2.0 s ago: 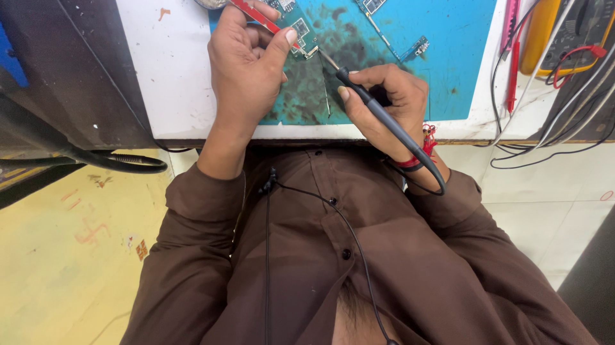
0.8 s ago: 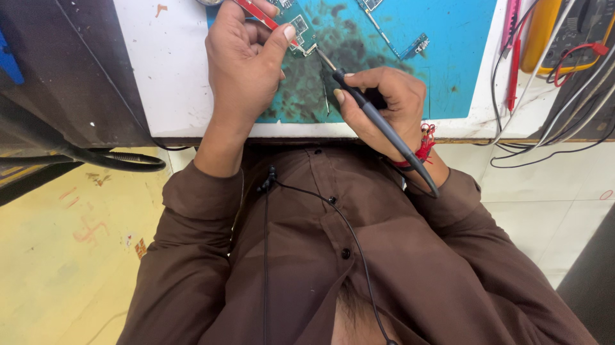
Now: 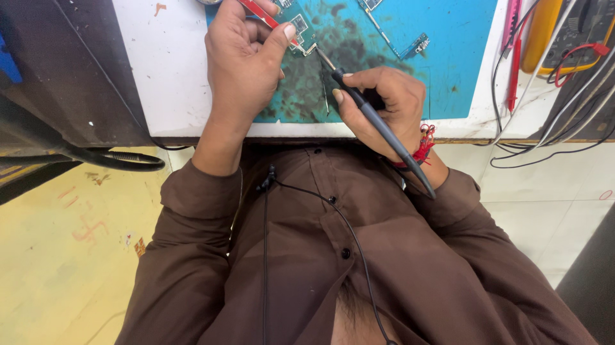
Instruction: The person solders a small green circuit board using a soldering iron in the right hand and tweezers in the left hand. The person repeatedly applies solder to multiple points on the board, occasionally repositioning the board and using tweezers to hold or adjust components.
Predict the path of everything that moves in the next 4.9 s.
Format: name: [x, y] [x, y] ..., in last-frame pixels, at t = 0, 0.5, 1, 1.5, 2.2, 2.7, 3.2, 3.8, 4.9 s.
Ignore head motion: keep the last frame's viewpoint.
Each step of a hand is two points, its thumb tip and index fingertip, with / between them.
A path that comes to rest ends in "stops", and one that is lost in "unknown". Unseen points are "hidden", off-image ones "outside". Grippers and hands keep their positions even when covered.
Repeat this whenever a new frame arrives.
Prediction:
grey soldering iron: [367, 109] [369, 99] [333, 93] [331, 90] [338, 89] [346, 83] [346, 82] [351, 82] [355, 80]
red tweezers: [260, 13] [262, 14] [262, 11] [261, 12] [234, 13] [248, 52] [307, 99] [312, 97] [305, 94]
left hand: [288, 26]/[273, 13] [289, 25]/[273, 12] [287, 22]/[273, 10] [285, 21]/[267, 5] [259, 20]/[250, 6] [260, 57]/[262, 69] [301, 103]/[286, 105] [306, 101]/[291, 104] [301, 95]/[287, 101]
right hand: [341, 92]/[351, 80] [341, 79]/[346, 56] [325, 80]/[311, 49] [323, 82]/[307, 48] [327, 77]/[314, 42] [331, 72]/[323, 34] [331, 72]/[323, 34] [336, 69]/[334, 34] [339, 68]/[337, 33]

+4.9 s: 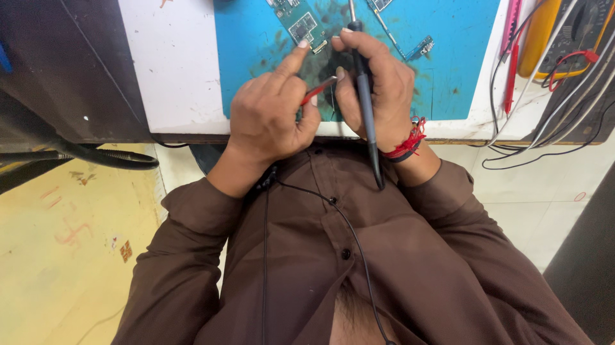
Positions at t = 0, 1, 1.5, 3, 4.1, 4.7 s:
grey soldering iron: [362, 81] [380, 75] [376, 75] [383, 75] [346, 73] [348, 79]
red tweezers: [311, 94] [298, 23] [286, 56] [290, 93] [230, 76] [234, 84]
small green circuit board: [296, 15] [309, 38] [303, 51] [315, 51] [318, 45] [319, 52]
left hand: [308, 96]/[293, 101] [290, 48]/[273, 33] [308, 72]/[273, 78] [301, 112]/[302, 93] [265, 58]/[249, 35] [280, 69]/[268, 54]
right hand: [346, 70]/[347, 35] [357, 59]/[374, 23] [355, 59]/[368, 22] [336, 64]/[360, 18] [319, 77]/[341, 28] [320, 84]/[341, 36]

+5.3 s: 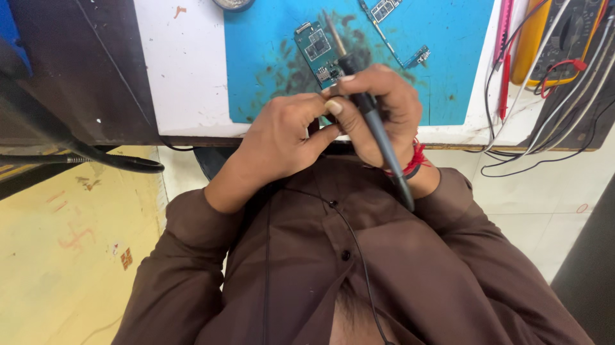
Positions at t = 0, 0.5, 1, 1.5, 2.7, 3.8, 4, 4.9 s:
grey soldering iron: [368, 110] [366, 96] [357, 98] stops
red tweezers: [312, 127] [233, 39] [255, 48] [256, 48] [255, 47] [250, 44] stops
left hand: [337, 133]/[334, 112] [269, 41]/[260, 21] [284, 46]/[278, 29] [284, 46]/[280, 30] [281, 44]/[278, 33] [282, 41]/[279, 32] stops
right hand: [329, 103]/[344, 81] [336, 71]/[348, 54] [328, 77]/[338, 68] stops

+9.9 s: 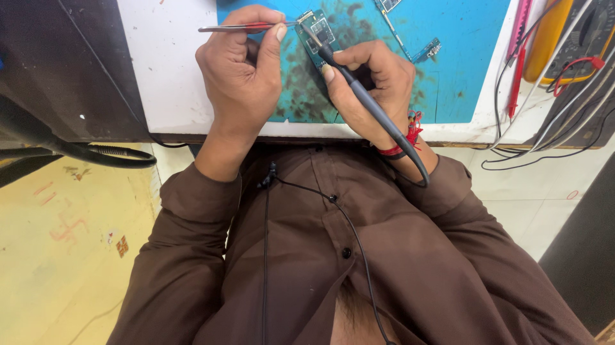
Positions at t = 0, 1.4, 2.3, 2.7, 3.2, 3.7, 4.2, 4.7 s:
red tweezers: [244, 27] [244, 28] [254, 13] stops
left hand: [280, 25]/[279, 20] [280, 26]/[279, 21] [290, 12]/[291, 7] stops

